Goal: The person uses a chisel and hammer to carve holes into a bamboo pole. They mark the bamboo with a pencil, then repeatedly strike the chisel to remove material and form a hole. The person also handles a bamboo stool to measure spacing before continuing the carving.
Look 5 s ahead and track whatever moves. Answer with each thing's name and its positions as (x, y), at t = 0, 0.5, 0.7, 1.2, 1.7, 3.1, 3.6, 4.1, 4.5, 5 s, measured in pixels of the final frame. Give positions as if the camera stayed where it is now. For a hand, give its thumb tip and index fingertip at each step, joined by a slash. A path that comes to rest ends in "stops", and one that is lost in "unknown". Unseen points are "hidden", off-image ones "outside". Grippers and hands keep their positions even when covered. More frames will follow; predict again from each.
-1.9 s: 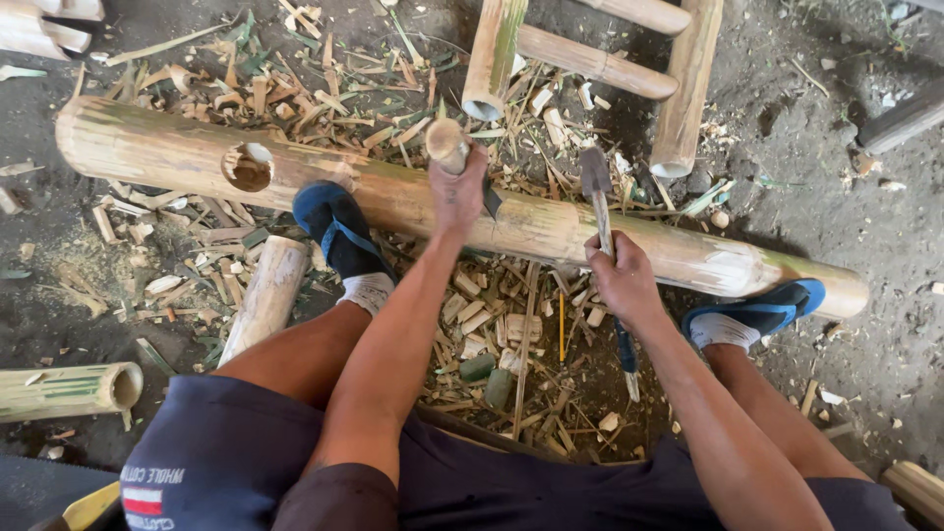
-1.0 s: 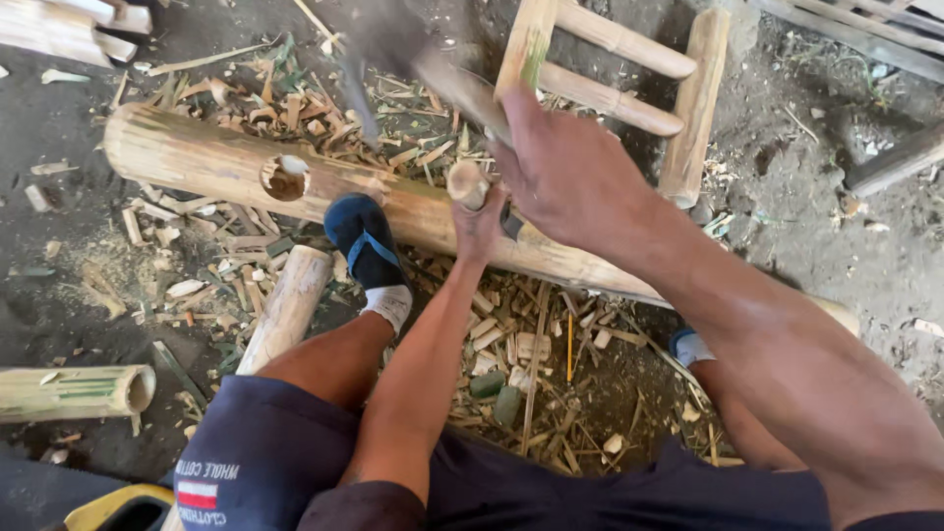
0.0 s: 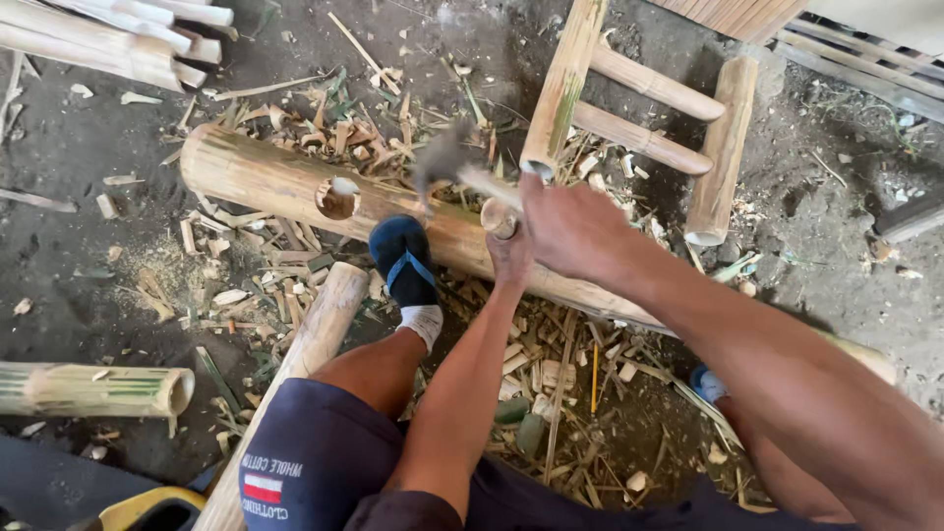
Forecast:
wooden-handled chisel: (501, 224) (501, 219) (513, 229) (509, 231) (585, 194) (664, 278) (660, 276) (651, 277) (647, 276) (588, 184)
claw hammer: (494, 187) (515, 205) (469, 32) (589, 241) (631, 333) (924, 409) (890, 394) (865, 378) (663, 352) (649, 360)
left hand: (529, 217)/(526, 210) (529, 216)/(523, 207) (531, 214)/(523, 202) (517, 211)/(513, 207) (608, 192)/(586, 165) (657, 301)/(663, 286) (652, 305)/(658, 288) (645, 302)/(643, 288) (645, 304)/(649, 284) (620, 178)/(607, 160)
right hand: (538, 219)/(542, 202) (545, 224)/(547, 220) (485, 105)/(511, 64) (593, 264)/(606, 263) (619, 328)/(615, 329) (918, 389)/(886, 369) (847, 366)/(849, 364) (867, 373)/(858, 365) (647, 352)/(649, 349) (639, 350)/(639, 355)

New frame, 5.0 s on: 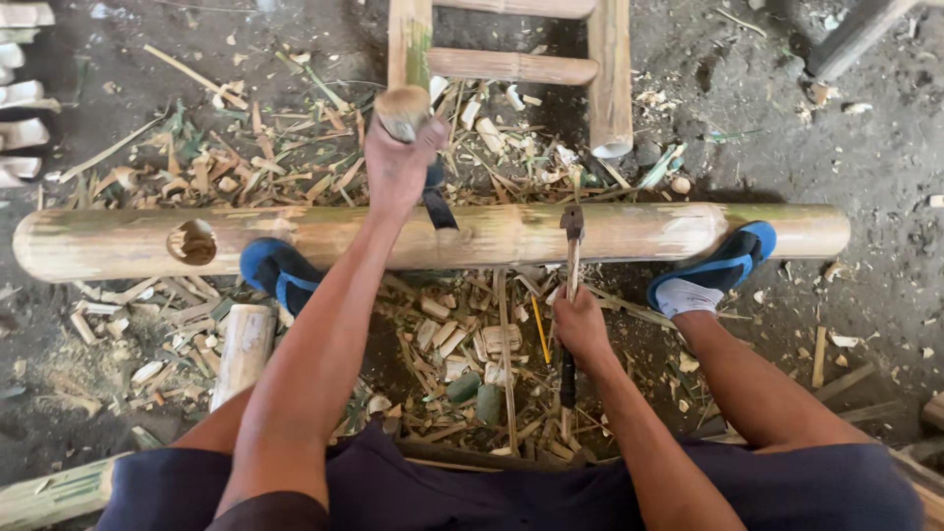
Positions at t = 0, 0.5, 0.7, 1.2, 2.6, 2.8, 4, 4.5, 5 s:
wooden-handled chisel: (417, 150) (389, 182) (390, 183) (433, 180) (402, 202) (398, 187) (405, 198) (416, 157) (437, 140)
claw hammer: (571, 302) (562, 293) (564, 296) (550, 221) (355, 200) (317, 166) (461, 191) (558, 264) (545, 270)
left hand: (445, 133)/(430, 117) (399, 160)/(389, 150) (400, 161)/(391, 151) (454, 175)/(440, 154) (419, 175)/(413, 168) (422, 180)/(420, 173) (420, 183)/(409, 172) (427, 138)/(427, 134) (454, 129)/(452, 126)
right hand: (558, 295)/(561, 300) (548, 303)/(548, 295) (550, 305)/(550, 297) (536, 226)/(540, 232) (361, 187)/(364, 150) (367, 189)/(370, 159) (479, 222)/(481, 208) (550, 271)/(551, 267) (535, 278)/(536, 278)

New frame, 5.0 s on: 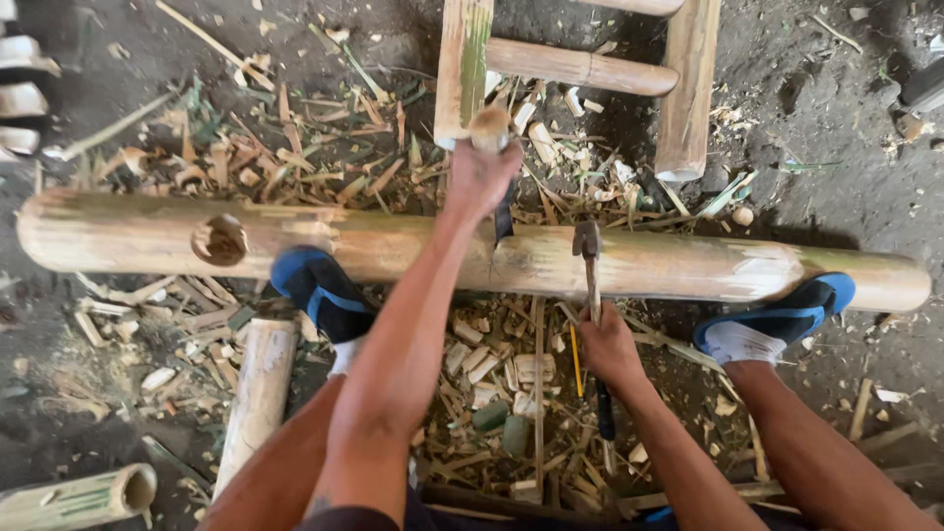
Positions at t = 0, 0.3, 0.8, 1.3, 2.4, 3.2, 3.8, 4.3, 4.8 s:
wooden-handled chisel: (494, 165) (489, 201) (516, 163) (477, 210) (536, 185) (605, 232) (649, 253) (642, 245) (637, 255)
claw hammer: (596, 317) (589, 318) (584, 327) (596, 345) (603, 351) (679, 340) (933, 377) outside (857, 350)
left hand: (515, 156)/(512, 150) (519, 186)/(515, 176) (537, 149)/(532, 150) (501, 199)/(488, 182) (573, 192)/(546, 149) (635, 256)/(626, 202) (647, 289)/(655, 257) (643, 278)/(653, 244) (628, 288)/(633, 258)
right hand: (585, 325)/(584, 323) (584, 331)/(584, 322) (572, 327)/(574, 322) (581, 346)/(582, 337) (587, 349)/(588, 341) (670, 336)/(670, 326) (916, 383)/(906, 353) outside (852, 334)/(841, 346)

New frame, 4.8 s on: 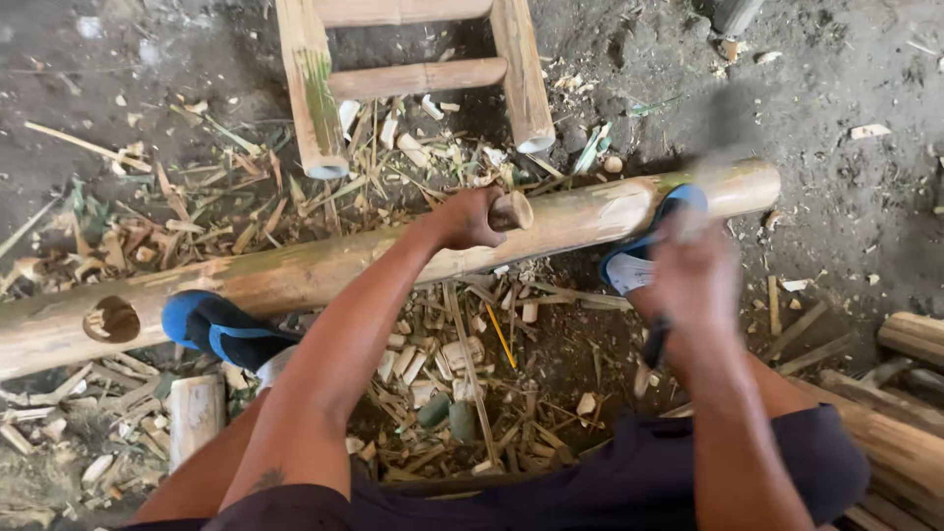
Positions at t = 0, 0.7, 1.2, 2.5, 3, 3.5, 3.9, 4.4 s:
wooden-handled chisel: (497, 215) (489, 222) (430, 194) (499, 223) (495, 225) (493, 229) (487, 243) (481, 199)
claw hammer: (687, 239) (529, 283) (533, 298) (686, 253) (705, 253) (700, 239) (540, 296) (550, 281)
left hand: (497, 247)/(498, 220) (489, 252)/(496, 220) (467, 208)/(433, 154) (506, 255)/(522, 206) (495, 258)/(504, 227) (494, 259)/(502, 232) (505, 270)/(498, 235) (503, 216)/(492, 193)
right hand: (676, 226)/(679, 240) (527, 283)/(537, 274) (524, 308)/(527, 303) (706, 237)/(684, 231) (713, 245)/(703, 239) (718, 226)/(692, 225) (526, 309)/(529, 306) (537, 295)/(540, 291)

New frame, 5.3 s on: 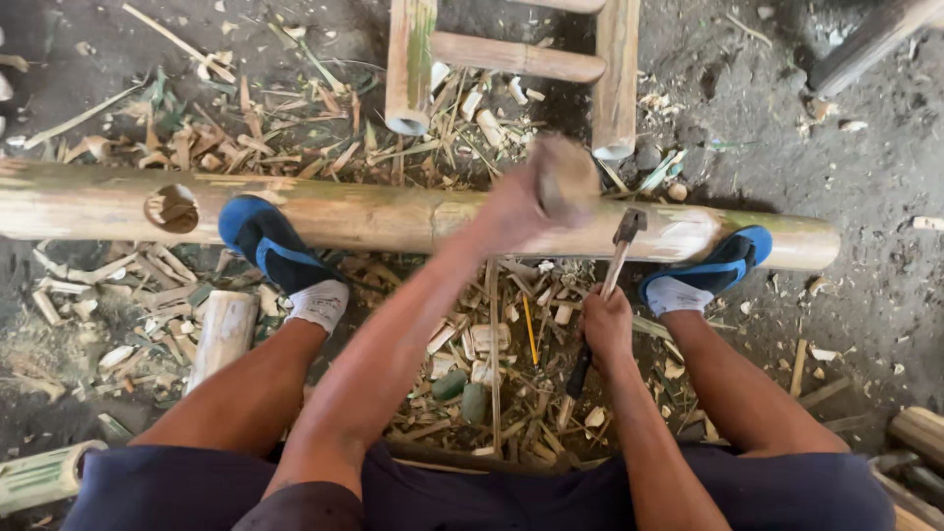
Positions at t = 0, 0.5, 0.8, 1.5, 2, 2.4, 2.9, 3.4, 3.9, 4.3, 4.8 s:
wooden-handled chisel: (552, 184) (366, 202) (367, 210) (406, 213) (392, 212) (381, 206) (388, 211) (408, 213) (423, 219) (525, 222) (457, 250)
claw hammer: (606, 295) (555, 284) (552, 288) (426, 143) (235, 121) (193, 162) (188, 132) (363, 197) (525, 245) (605, 262) (587, 276)
left hand: (584, 224)/(572, 172) (372, 183)/(357, 177) (376, 191)/(360, 188) (422, 192)/(414, 184) (415, 196)/(402, 191) (410, 201)/(392, 185) (413, 201)/(403, 192) (430, 200)/(422, 195) (452, 206)/(448, 200) (535, 239)/(542, 200) (482, 246)/(489, 225)
right hand: (590, 298)/(592, 297) (539, 295)/(541, 288) (537, 298)/(539, 288) (476, 201)/(464, 170) (353, 203)/(343, 168) (323, 222)/(323, 195) (309, 203)/(307, 171) (427, 225)/(423, 207) (529, 268)/(534, 259) (591, 268)/(599, 264) (574, 287)/(582, 285)

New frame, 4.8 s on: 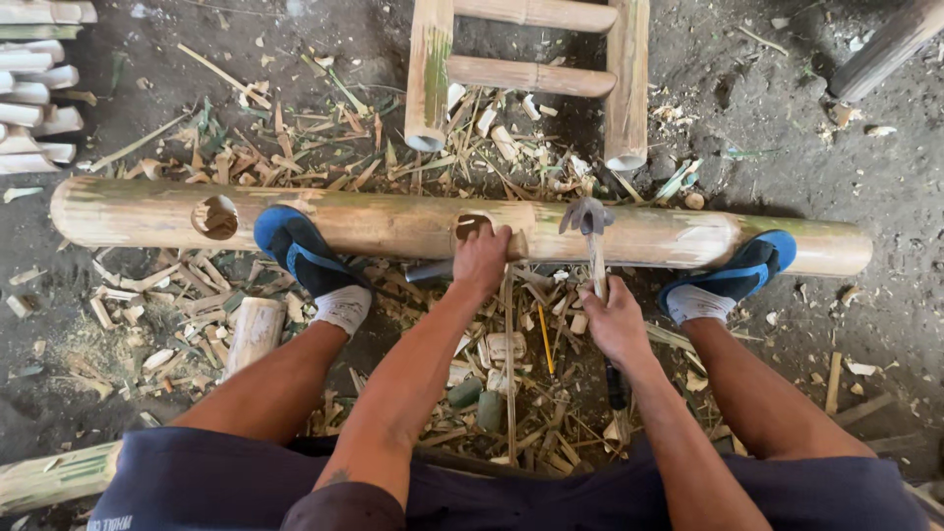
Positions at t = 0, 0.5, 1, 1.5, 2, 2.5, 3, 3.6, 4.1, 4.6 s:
wooden-handled chisel: (472, 260) (477, 195) (476, 152) (472, 146) (468, 153) (467, 177) (475, 156) (473, 171) (495, 226) (487, 173)
claw hammer: (599, 283) (587, 275) (612, 199) (656, 61) (681, 22) (555, 231) (602, 197) (680, 92) (549, 231) (587, 252)
left hand: (497, 256)/(503, 235) (515, 167)/(490, 147) (501, 137)/(494, 112) (491, 143)/(478, 104) (490, 149)/(485, 132) (496, 170)/(492, 145) (496, 152)/(493, 121) (494, 171)/(489, 140) (514, 231)/(515, 208) (512, 176)/(501, 144)
right hand: (586, 295)/(594, 293) (572, 285)/(581, 282) (598, 199)/(604, 190) (619, 45)/(630, 34) (631, 19)/(636, 7) (546, 223)/(553, 218) (593, 206)/(593, 205) (624, 80)/(633, 50) (540, 235)/(547, 227) (575, 260)/(576, 258)

